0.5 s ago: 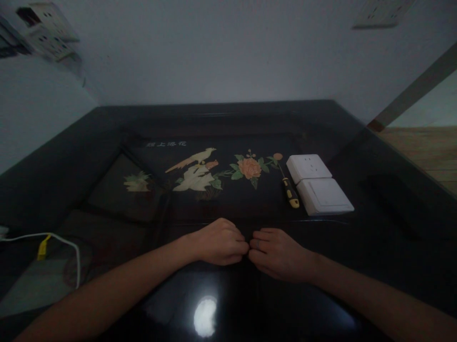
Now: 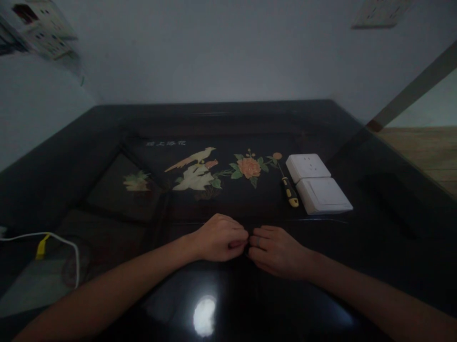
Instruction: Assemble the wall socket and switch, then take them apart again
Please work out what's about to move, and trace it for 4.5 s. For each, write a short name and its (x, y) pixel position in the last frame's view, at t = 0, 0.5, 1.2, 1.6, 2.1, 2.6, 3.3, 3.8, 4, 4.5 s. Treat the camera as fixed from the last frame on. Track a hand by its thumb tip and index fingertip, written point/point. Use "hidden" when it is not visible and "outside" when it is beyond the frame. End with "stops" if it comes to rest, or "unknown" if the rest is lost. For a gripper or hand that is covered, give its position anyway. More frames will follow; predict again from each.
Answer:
left hand: (242, 242)/(232, 250) (259, 244)/(259, 228) (258, 254)/(264, 244) (257, 255)/(264, 244) (255, 251)/(262, 241) (257, 248)/(263, 233) (259, 246)/(261, 238) (251, 219)/(257, 217) (271, 203)/(279, 198) (301, 206)/(302, 198)
right hand: (250, 254)/(254, 260) (246, 285)/(251, 272) (245, 301)/(242, 291) (246, 299)/(244, 290) (246, 294)/(240, 284) (245, 277)/(240, 271) (243, 278)/(236, 267) (290, 251)/(277, 244) (352, 185)/(342, 182) (326, 180)/(321, 168)

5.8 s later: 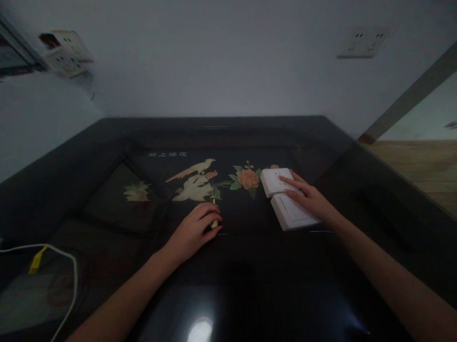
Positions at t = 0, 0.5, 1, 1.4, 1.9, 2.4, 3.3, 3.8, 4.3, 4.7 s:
white wall socket box: (277, 181) (241, 191) stops
white wall switch box: (294, 209) (251, 224) (252, 226) (251, 229) (242, 249) (235, 256) (240, 261) (238, 258) (241, 255) (241, 255)
left hand: (218, 224)/(222, 223) (222, 232)/(226, 228) (223, 233)/(230, 214) (229, 243)/(238, 217) (245, 268)/(233, 218) (246, 264)/(229, 219) (253, 273)/(239, 229) (250, 266)/(239, 229) stops
right hand: (284, 191)/(279, 179) (243, 202)/(241, 188) (259, 254)/(258, 212) (261, 248)/(255, 216) (252, 274)/(249, 231) (245, 295)/(241, 241) (256, 278)/(234, 236) (252, 274)/(237, 232) (251, 265)/(241, 238) (249, 263)/(240, 237)

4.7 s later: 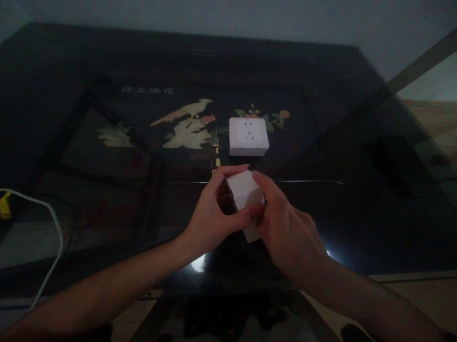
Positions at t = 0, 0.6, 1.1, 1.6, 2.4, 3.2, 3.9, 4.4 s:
black and yellow screwdriver: (216, 158) (216, 158) (227, 161) (239, 166) (287, 188) (273, 191) (274, 203) (294, 184)
white wall switch box: (246, 199) (247, 201) (192, 157) (197, 154) (231, 185) (221, 172) (239, 189) (251, 190)
left hand: (262, 207)/(248, 173) (259, 199)/(242, 169) (182, 136)/(179, 115) (189, 139)/(176, 116) (230, 179)/(221, 153) (227, 166)/(209, 145) (258, 202)/(231, 154) (252, 214)/(245, 169)
right hand: (262, 203)/(253, 177) (273, 195)/(259, 164) (223, 174)/(219, 170) (244, 176)/(240, 172) (293, 182)/(279, 168) (270, 192)/(260, 187) (249, 214)/(256, 196) (271, 189)/(281, 184)

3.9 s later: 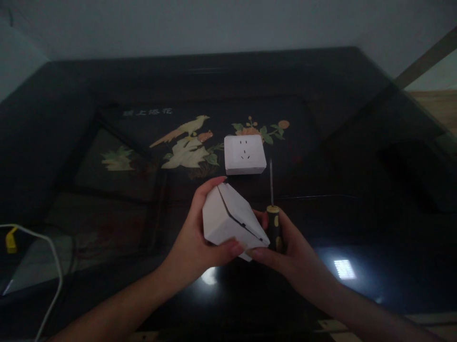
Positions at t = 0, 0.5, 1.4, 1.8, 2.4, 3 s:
black and yellow screwdriver: (275, 229) (298, 208) (289, 201) (300, 225) (287, 248) (254, 268)
white wall switch box: (233, 220) (248, 217) (238, 215) (240, 225) (241, 245) (222, 237)
left hand: (250, 243)/(224, 181) (249, 247)/(241, 192) (242, 215)/(240, 190) (242, 232)/(242, 191) (241, 266)/(218, 210) (215, 235)/(210, 202)
right hand: (245, 249)/(254, 223) (268, 218)/(280, 210) (283, 203)/(273, 189) (279, 239)/(276, 209) (266, 246)/(263, 228) (251, 272)/(250, 225)

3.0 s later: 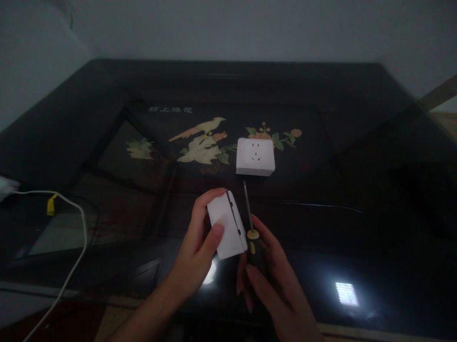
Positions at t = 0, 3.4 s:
black and yellow screwdriver: (255, 251) (238, 133)
white wall switch box: (228, 225) (230, 216)
left hand: (223, 222)/(220, 195) (244, 249)/(234, 192)
right hand: (250, 260)/(253, 221) (214, 149)/(215, 102)

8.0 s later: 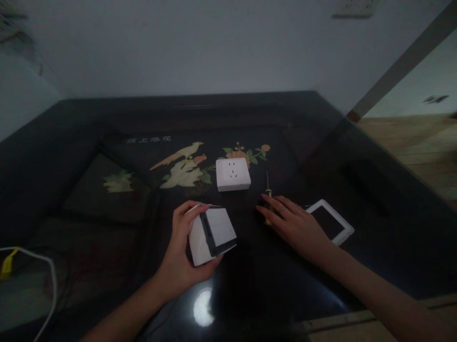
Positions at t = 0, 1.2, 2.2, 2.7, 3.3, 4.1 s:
black and yellow screwdriver: (268, 204) (324, 200) (302, 222) (287, 224) (282, 230) (290, 219)
white wall switch box: (212, 234) (234, 234) (232, 234) (232, 235) (232, 236) (227, 236)
white switch rocker cap: hidden hidden hidden hidden (267, 225) (247, 204)
left hand: (217, 249)/(209, 210) (237, 268)/(233, 220) (238, 250)/(237, 215) (239, 251)/(238, 214) (235, 243)/(237, 221) (213, 262)/(226, 212)
right hand: (271, 219)/(258, 210) (326, 199)/(323, 195) (301, 229)/(296, 223) (285, 226)/(274, 221) (279, 231)/(268, 231) (284, 225)/(278, 213)

